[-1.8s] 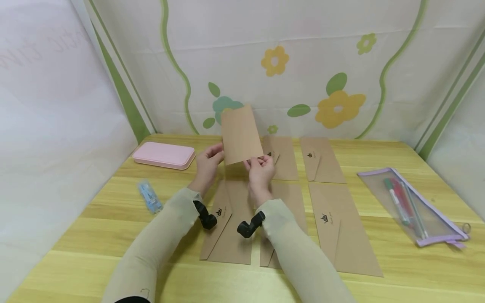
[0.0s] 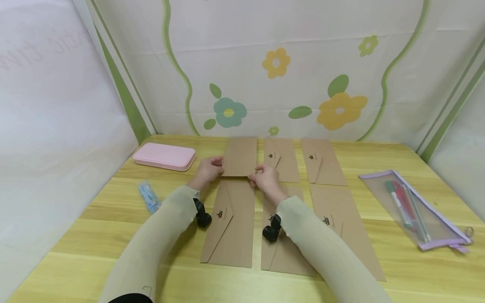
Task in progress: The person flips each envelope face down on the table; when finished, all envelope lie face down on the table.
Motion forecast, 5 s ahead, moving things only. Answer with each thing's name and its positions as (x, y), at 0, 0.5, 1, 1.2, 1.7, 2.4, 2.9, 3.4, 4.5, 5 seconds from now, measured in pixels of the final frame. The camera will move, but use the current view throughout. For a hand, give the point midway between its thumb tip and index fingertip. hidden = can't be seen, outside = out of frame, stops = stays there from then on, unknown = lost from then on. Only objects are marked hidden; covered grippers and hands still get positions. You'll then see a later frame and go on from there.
brown paper envelope: (282, 160) (282, 160) (282, 160) (282, 160) (282, 160) (282, 160) (282, 160) (282, 160) (274, 154) (272, 150)
left hand: (223, 164) (222, 164) (222, 166) (223, 164) (239, 162) (261, 165) (265, 168) (267, 169) (263, 158) (267, 152)
right hand: (251, 173) (251, 174) (252, 174) (256, 171) (274, 164) (299, 169) (300, 172) (298, 173) (287, 172) (281, 170)

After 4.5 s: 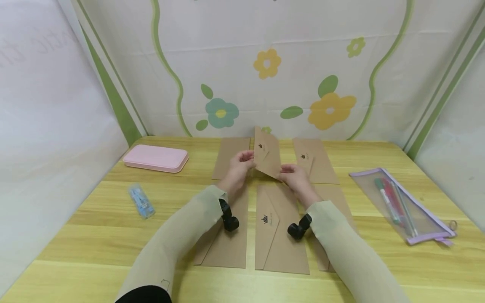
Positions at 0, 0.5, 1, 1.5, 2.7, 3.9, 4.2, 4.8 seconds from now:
brown paper envelope: (267, 154) (264, 150) (263, 146) (264, 143) (265, 141) (274, 140) (273, 142) (274, 153)
left hand: (255, 158) (259, 152) (262, 147) (267, 147) (270, 151) (259, 155) (257, 157) (260, 162)
right hand: (280, 172) (274, 170) (266, 169) (265, 162) (274, 159) (284, 162) (285, 161) (288, 166)

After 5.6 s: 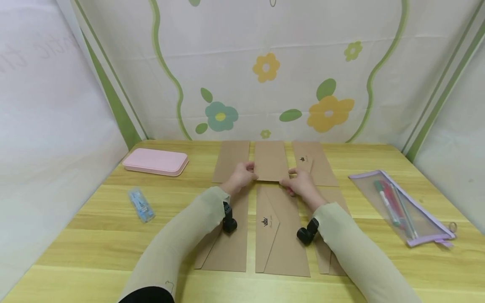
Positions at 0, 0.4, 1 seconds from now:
left hand: (256, 171) (257, 168) (273, 166)
right hand: (286, 177) (288, 174) (306, 165)

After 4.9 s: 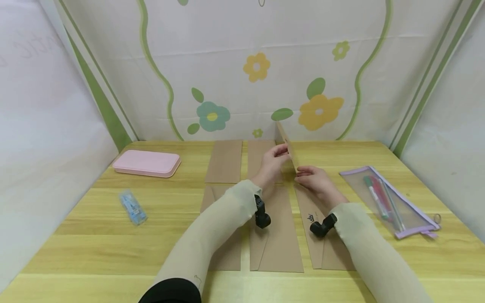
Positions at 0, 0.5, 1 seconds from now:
right hand: (298, 175) (295, 172) (296, 162)

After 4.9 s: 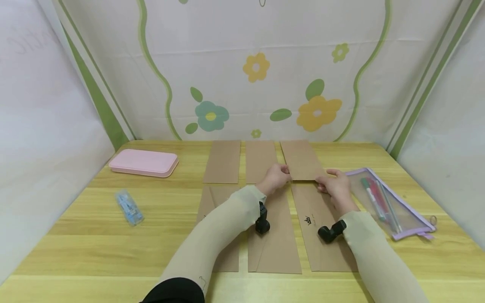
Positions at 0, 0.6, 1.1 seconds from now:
left hand: (291, 172) (287, 168) (275, 166)
right hand: (325, 174) (321, 170) (304, 169)

